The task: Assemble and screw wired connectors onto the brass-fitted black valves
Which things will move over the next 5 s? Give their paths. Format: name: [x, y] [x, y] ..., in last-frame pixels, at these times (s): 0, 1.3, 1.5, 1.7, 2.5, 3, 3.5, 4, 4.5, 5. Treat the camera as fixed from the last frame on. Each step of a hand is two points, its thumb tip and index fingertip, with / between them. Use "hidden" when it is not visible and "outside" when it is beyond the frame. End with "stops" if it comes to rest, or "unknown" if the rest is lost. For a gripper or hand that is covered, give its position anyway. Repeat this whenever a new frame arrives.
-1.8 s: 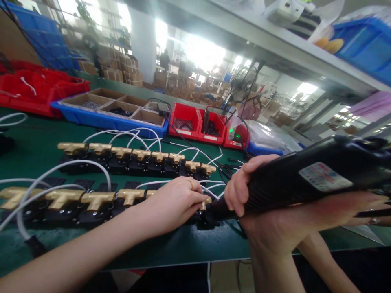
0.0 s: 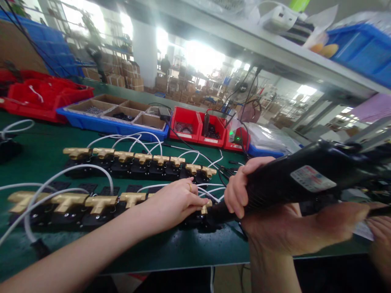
black electric screwdriver: [290, 179] [278, 180] [248, 180] [243, 181] [246, 186] [240, 183] [237, 172] [229, 179] [222, 182] [225, 177]
left hand: [205, 207]/[210, 210] [202, 207]/[205, 213] [200, 205]/[201, 216] [200, 206]/[202, 216] [202, 206]/[201, 215] [201, 207]/[202, 216] [197, 204]/[203, 215] [177, 210]/[186, 208] [182, 209]/[184, 213] [183, 210]/[185, 216]

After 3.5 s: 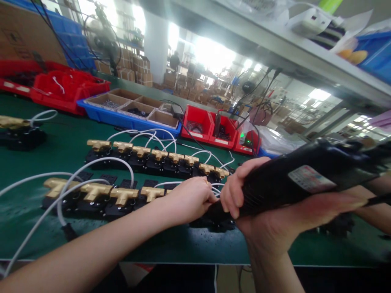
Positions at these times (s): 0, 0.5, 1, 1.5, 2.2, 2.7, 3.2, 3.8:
black electric screwdriver: [290, 179] [285, 185] [279, 187] [277, 182] [251, 181] [241, 177] [233, 173] [221, 174]
left hand: [211, 203]/[217, 214] [193, 208]/[201, 207] [198, 207]/[199, 211] [199, 208]/[200, 214] [193, 203]/[192, 213] [194, 203]/[193, 214] [191, 200]/[193, 211] [177, 206]/[184, 207]

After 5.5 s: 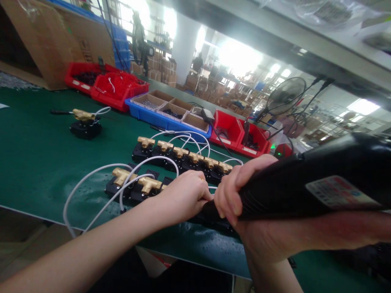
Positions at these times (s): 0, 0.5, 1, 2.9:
left hand: [207, 200]/[207, 212] [203, 203]/[206, 209] [196, 207]/[203, 207] [196, 198]/[195, 210]

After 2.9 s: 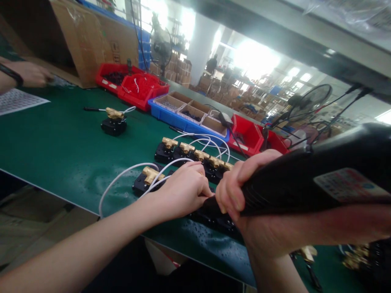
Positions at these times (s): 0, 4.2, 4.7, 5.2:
left hand: [207, 198]/[205, 208] [144, 181]/[146, 187] [123, 211]/[123, 199] [180, 192]/[186, 186]

